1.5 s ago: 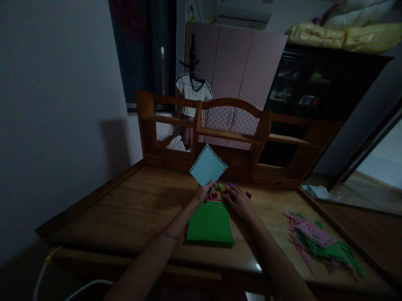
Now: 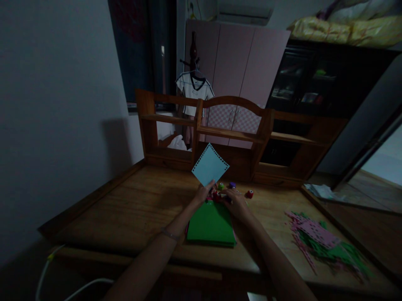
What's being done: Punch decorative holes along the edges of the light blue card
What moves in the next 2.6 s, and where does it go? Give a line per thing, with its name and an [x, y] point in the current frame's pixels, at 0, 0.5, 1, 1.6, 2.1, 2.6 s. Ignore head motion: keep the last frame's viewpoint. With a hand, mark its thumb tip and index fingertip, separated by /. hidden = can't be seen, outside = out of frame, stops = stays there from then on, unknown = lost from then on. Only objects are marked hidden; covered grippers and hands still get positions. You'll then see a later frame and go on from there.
red craft punch: [215, 196] [218, 199] [222, 198] [224, 197] [231, 192] [228, 188]
right hand: [222, 200]/[219, 194] [219, 204]/[217, 193] [218, 204]/[220, 200] [221, 200]/[222, 195] [226, 195]/[227, 186] [228, 191]/[227, 185]

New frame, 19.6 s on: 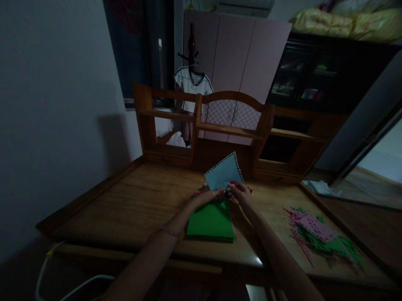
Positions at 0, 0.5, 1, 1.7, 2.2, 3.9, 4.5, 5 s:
light blue card: [224, 174] hidden hidden [218, 167] [219, 166] [219, 166] [218, 166] hidden
red craft punch: [234, 186] [232, 187] [239, 184] [234, 190] [230, 192] [232, 187] [251, 178] [249, 184]
right hand: [231, 185]/[231, 187] [230, 185]/[227, 186] [243, 178]/[236, 182] [228, 188]/[228, 196] [233, 184]/[230, 192] [228, 188]/[228, 185] [246, 181]/[251, 177] [245, 184]/[249, 182]

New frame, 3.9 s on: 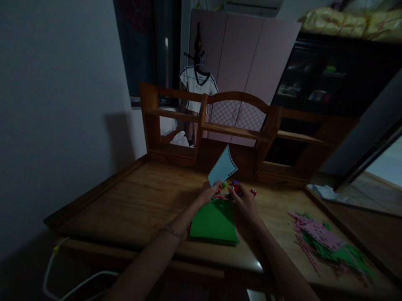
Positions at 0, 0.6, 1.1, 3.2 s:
red craft punch: [236, 190] [255, 181] [253, 188] hidden
right hand: [231, 190]/[232, 187] [251, 185]/[255, 180] [249, 187]/[253, 185] [241, 191]/[243, 189]

